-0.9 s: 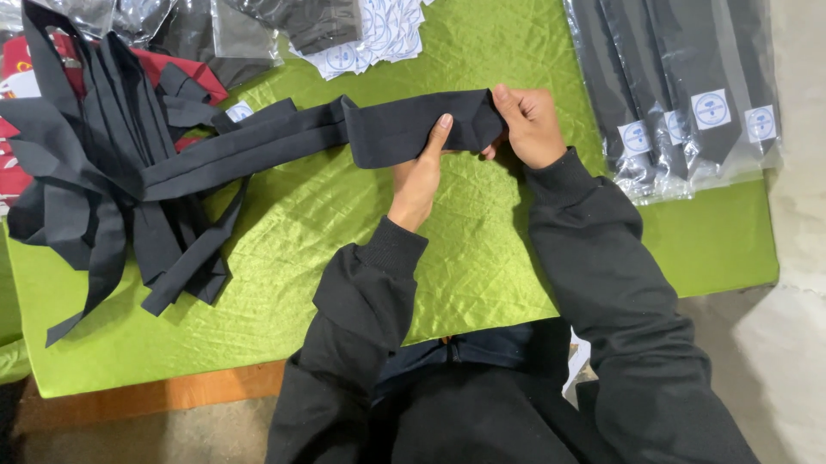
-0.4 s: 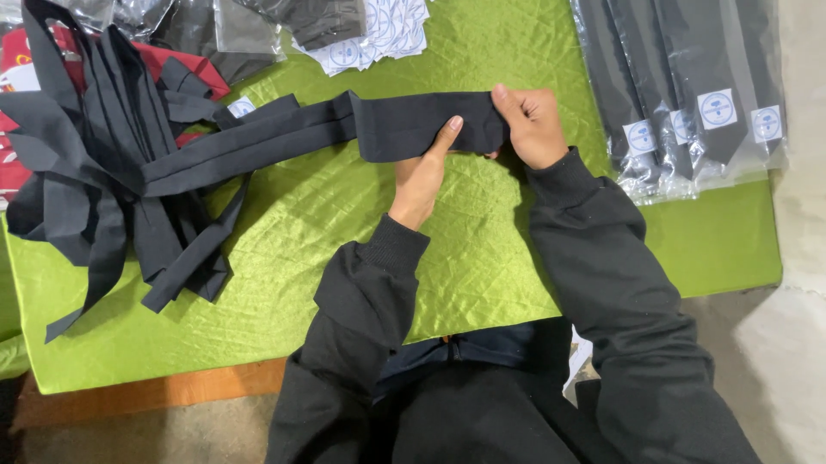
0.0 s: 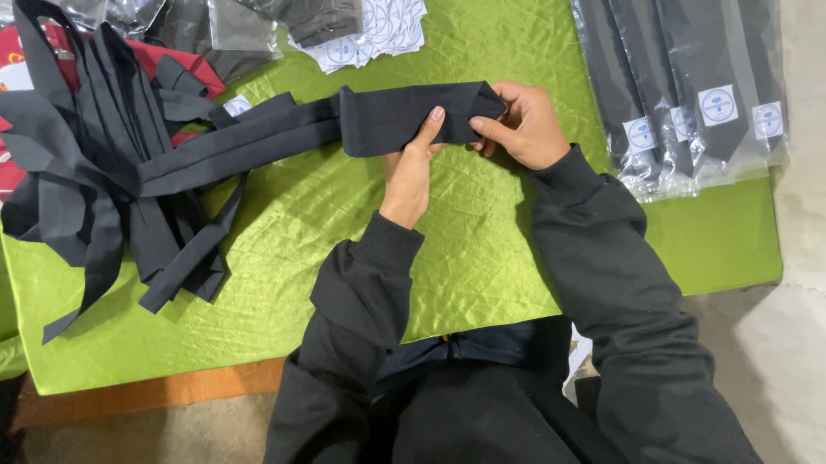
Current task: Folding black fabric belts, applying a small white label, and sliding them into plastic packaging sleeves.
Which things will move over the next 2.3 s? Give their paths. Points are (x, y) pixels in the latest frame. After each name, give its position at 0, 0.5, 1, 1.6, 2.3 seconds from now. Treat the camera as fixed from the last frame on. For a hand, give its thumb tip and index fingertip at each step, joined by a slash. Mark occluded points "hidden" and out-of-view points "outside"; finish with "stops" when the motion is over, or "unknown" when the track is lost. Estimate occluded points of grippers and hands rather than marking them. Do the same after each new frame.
black fabric belt with pointed end: (377, 120) (380, 111) (385, 69) (356, 80) (360, 100)
left hand: (441, 110)/(431, 101) (410, 105)/(406, 70) (340, 112)/(393, 78) (190, 131)/(205, 118) (422, 99)/(405, 71)
right hand: (473, 113)/(476, 116) (500, 93)/(498, 96) (537, 93)/(505, 90) (549, 78)/(521, 65) (498, 98)/(492, 85)

